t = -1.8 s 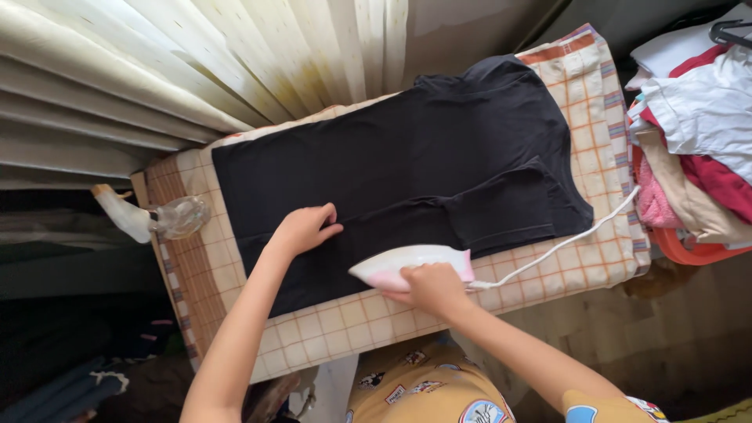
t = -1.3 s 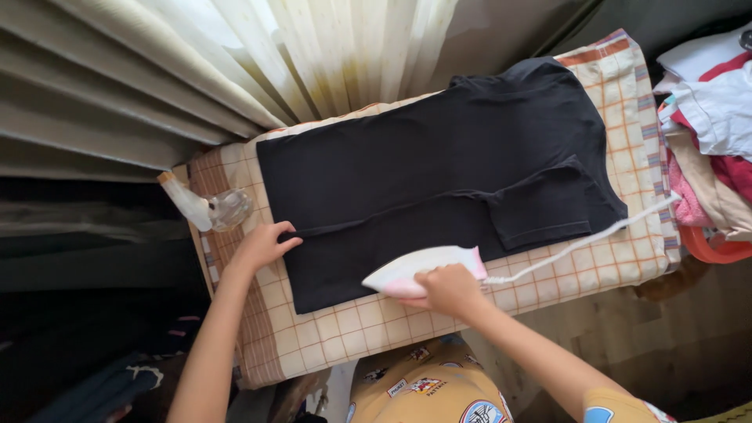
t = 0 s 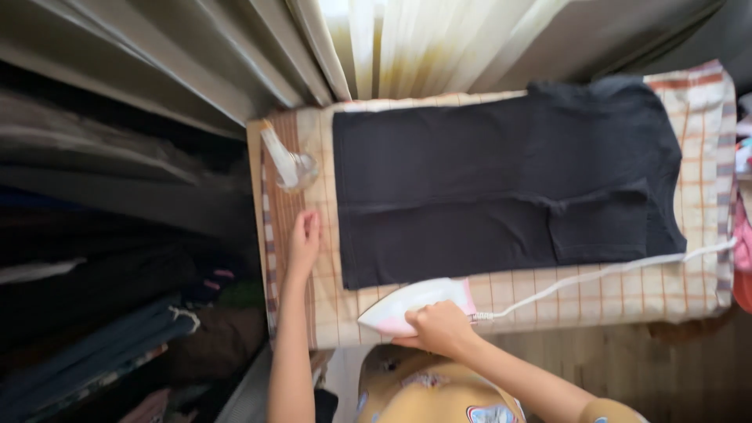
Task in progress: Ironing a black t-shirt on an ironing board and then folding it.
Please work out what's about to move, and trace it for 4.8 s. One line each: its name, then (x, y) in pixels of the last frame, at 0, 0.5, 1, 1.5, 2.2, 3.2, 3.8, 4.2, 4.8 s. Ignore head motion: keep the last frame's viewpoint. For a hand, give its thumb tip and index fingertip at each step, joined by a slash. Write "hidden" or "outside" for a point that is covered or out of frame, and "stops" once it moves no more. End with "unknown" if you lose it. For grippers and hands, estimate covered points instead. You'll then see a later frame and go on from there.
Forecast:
white and pink iron: (418, 305) (397, 288) (439, 224) (491, 276) (479, 258) (456, 230) (408, 294) (610, 253) (635, 265)
left hand: (317, 218)/(320, 215) (267, 264)/(275, 261) (369, 234)/(362, 215) (375, 235)/(370, 210) (343, 263)/(337, 267) (354, 270)/(337, 275) (305, 239)/(301, 241) (411, 238)/(402, 215) (401, 244)/(391, 218)
right hand: (399, 335)/(419, 318) (375, 316)/(394, 299) (434, 221)/(453, 228) (467, 287)/(489, 287) (454, 273)/(469, 262) (420, 249)/(440, 240) (383, 326)/(396, 312) (583, 247)/(588, 242) (611, 261)/(626, 258)

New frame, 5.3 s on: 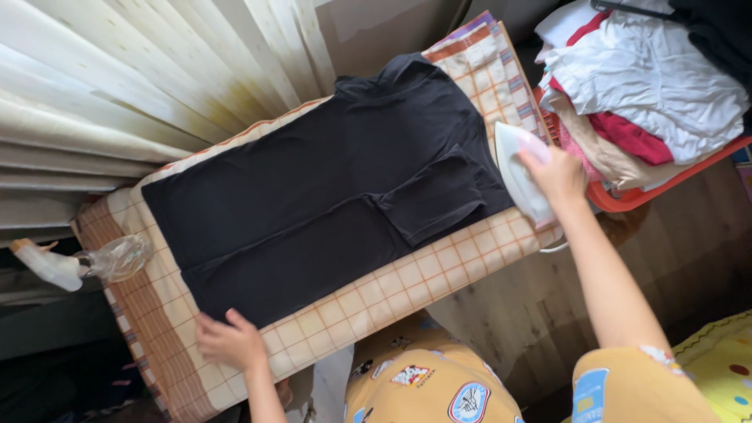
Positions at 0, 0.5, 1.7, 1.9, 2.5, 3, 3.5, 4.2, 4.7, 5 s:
white and pink iron: (525, 172) (540, 125) (540, 125) (540, 125) (540, 125) (540, 125) (495, 120) (444, 136) (431, 130) (440, 126)
black t-shirt: (329, 197) (338, 201) (359, 244) (358, 244) (354, 243) (362, 239) (357, 234) (357, 234) (357, 234) (353, 228)
left hand: (230, 308)/(201, 309) (209, 313)/(211, 320) (384, 256)/(370, 258) (416, 241)/(405, 239) (418, 257)/(402, 253) (410, 253)/(399, 234) (311, 282)/(281, 267) (355, 139)/(364, 123) (352, 52)/(360, 76) (357, 76)/(352, 83)
right hand: (517, 153)/(538, 157) (501, 201)/(506, 223) (453, 186)/(467, 175) (461, 192)/(466, 183) (483, 223)/(491, 216) (491, 200)/(496, 195) (504, 136)/(502, 115) (441, 166)/(447, 148) (421, 168)/(444, 152) (425, 152)/(451, 145)

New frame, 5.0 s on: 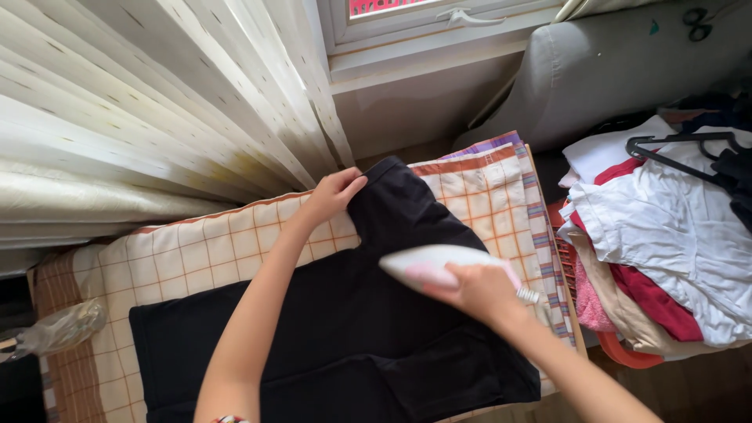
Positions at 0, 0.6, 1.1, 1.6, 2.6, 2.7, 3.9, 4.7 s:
white and pink iron: (447, 270) (448, 258) (388, 192) (426, 312) (274, 311) (262, 311) (178, 390) (470, 271)
black t-shirt: (335, 331) (344, 334) (347, 337) (339, 341) (306, 367) (305, 369) (288, 359) (317, 350)
left hand: (366, 184)/(359, 186) (350, 222)/(337, 232) (351, 226)/(353, 236) (317, 206)/(318, 216) (160, 316)/(143, 318) (143, 314)/(132, 314) outside (147, 325)/(148, 322)
right hand: (426, 288)/(456, 282) (435, 248)/(460, 245) (373, 177)/(405, 177) (411, 321)/(434, 303) (286, 309)/(314, 291) (271, 299)/(307, 282) (196, 401)/(225, 367) (472, 257)/(505, 251)

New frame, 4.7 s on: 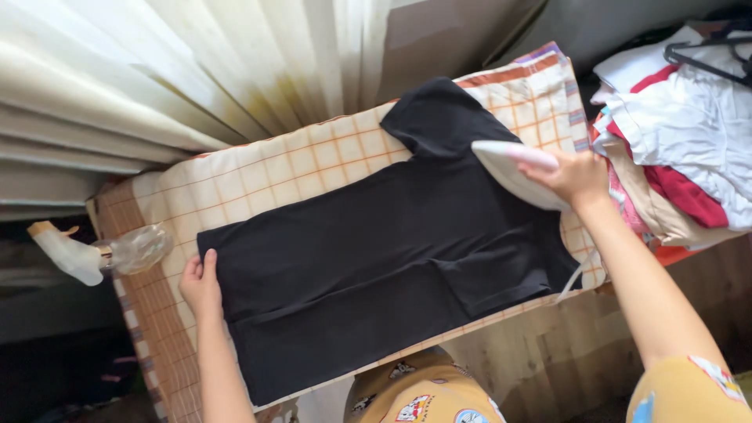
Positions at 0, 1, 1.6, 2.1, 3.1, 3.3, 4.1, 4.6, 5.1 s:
white and pink iron: (529, 172) (592, 125) (592, 125) (592, 125) (592, 125) (592, 125) (592, 125) (592, 125) (573, 130)
black t-shirt: (388, 253) (417, 254) (430, 287) (418, 296) (410, 298) (408, 299) (421, 296) (409, 253) (389, 254)
left hand: (211, 252)/(209, 252) (214, 258)/(208, 247) (317, 343)/(311, 316) (499, 290)/(495, 272) (491, 335)/(505, 321) (521, 326)/(532, 312) (334, 273)/(318, 269) (225, 241)/(208, 243) (233, 327)/(223, 339)
right hand: (522, 168)/(552, 162) (496, 94)/(495, 87) (555, 303)/(544, 298) (550, 312)/(540, 304) (540, 179)/(546, 187) (538, 179)/(544, 187) (528, 195)/(531, 191) (544, 144)/(546, 140) (562, 115)/(581, 106)

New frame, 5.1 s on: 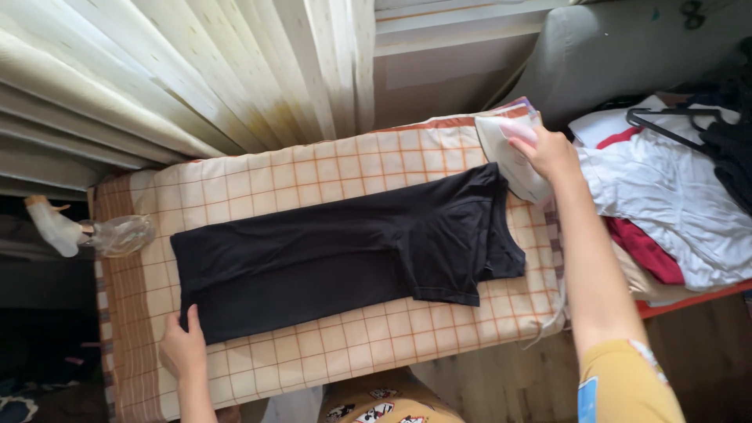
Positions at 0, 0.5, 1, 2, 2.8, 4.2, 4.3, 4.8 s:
white and pink iron: (515, 153) (448, 225) (493, 187) (465, 167) (510, 246) (467, 211) stops
left hand: (194, 307)/(185, 317) (427, 272)/(408, 275) (446, 291)/(444, 273) (479, 323)/(489, 318) (409, 284)/(404, 283) (452, 298)/(455, 288) (442, 299)/(446, 284) (437, 305)/(436, 291)
right hand: (515, 139)/(533, 133) (445, 205)/(467, 205) (493, 162)/(513, 164) (452, 171)/(477, 157) (515, 235)/(527, 237) (486, 308)/(488, 309) (488, 305)/(489, 306) (476, 215)/(500, 194)

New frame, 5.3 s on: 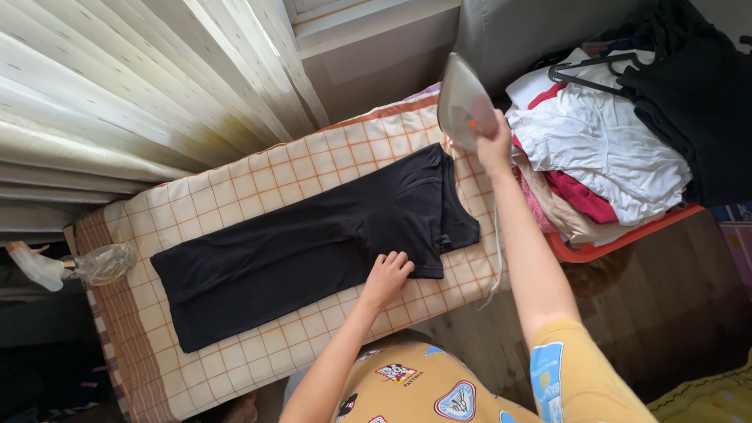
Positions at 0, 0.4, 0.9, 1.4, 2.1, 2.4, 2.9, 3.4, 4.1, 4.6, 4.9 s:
white and pink iron: (465, 106) (498, 120) (474, 130) (474, 130) (474, 130) (461, 124) (414, 223) (424, 177) (334, 194) (246, 230) (241, 230)
left hand: (405, 281)/(410, 269) (402, 277)/(401, 271) (393, 258)/(399, 256) (375, 260)/(382, 255) (378, 277)/(373, 271) (377, 261)/(370, 268) (368, 262)/(365, 266) (302, 242)/(308, 240) (191, 288)/(185, 293) (168, 277)/(155, 281) (159, 249)/(154, 256)
right hand: (475, 130)/(480, 111) (489, 142)/(498, 139) (459, 182)/(490, 162) (446, 266)/(444, 259) (468, 199)/(495, 182) (460, 143)/(477, 134) (416, 209)/(428, 213) (414, 168)/(426, 164) (324, 201)/(337, 180) (233, 247)/(252, 224) (226, 243)/(248, 220)

